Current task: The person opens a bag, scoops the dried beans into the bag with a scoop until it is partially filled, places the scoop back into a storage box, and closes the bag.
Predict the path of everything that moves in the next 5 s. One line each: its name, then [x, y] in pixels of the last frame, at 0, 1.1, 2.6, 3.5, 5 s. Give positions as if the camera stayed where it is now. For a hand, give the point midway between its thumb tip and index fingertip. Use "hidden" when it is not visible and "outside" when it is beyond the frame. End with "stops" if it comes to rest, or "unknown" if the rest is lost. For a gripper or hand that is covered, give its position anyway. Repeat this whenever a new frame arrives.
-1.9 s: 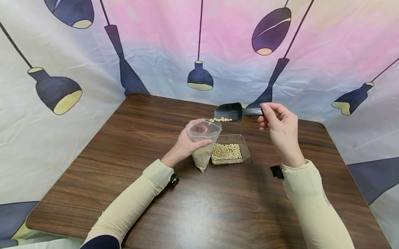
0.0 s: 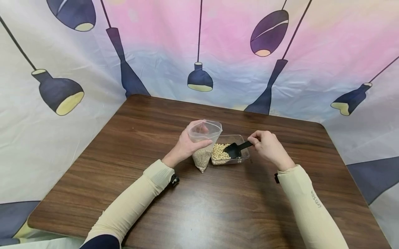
black plastic scoop: [237, 149] [235, 145] [236, 107] [240, 103] [248, 134]
right hand: [244, 140] [248, 144] [258, 102] [264, 96] [255, 121]

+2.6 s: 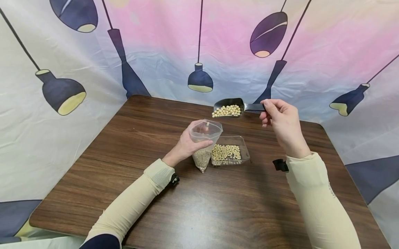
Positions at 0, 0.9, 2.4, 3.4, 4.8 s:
black plastic scoop: [236, 107] [240, 103] [248, 134] [230, 146] [246, 120]
right hand: [258, 101] [264, 96] [254, 121] [240, 138] [262, 119]

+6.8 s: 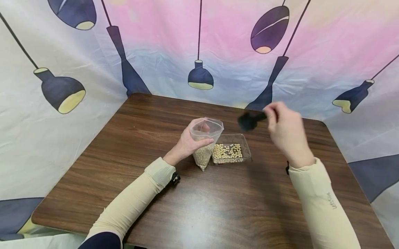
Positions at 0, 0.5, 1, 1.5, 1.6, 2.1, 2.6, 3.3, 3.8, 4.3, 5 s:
clear plastic zip bag: [204, 143] [205, 142] [204, 143] [203, 142] [203, 142] [204, 143] [204, 143] [203, 143] [203, 144] [191, 137] [191, 138]
black plastic scoop: [251, 120] [241, 146] [229, 149] [232, 145] [233, 142] [245, 119] [242, 106] [241, 100] [244, 102] [233, 149] [227, 155]
left hand: [204, 130] [205, 130] [204, 130] [203, 130] [203, 130] [204, 130] [204, 130] [203, 130] [203, 130] [185, 122] [178, 116]
right hand: [261, 108] [248, 135] [239, 143] [244, 141] [246, 140] [261, 120] [265, 102] [266, 92] [267, 96] [249, 141] [204, 130]

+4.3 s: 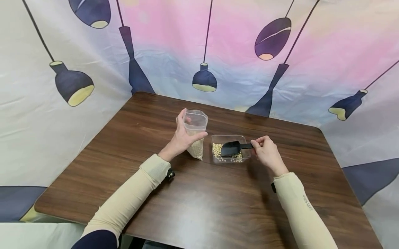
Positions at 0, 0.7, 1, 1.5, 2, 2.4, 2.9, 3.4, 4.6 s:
left hand: [190, 120] [184, 114] [179, 111] [181, 119] [182, 127] [180, 125] [188, 128] [188, 127] [193, 126]
right hand: [250, 141] [209, 128] [191, 135] [204, 131] [209, 125] [211, 128] [200, 127] [197, 126] [197, 127]

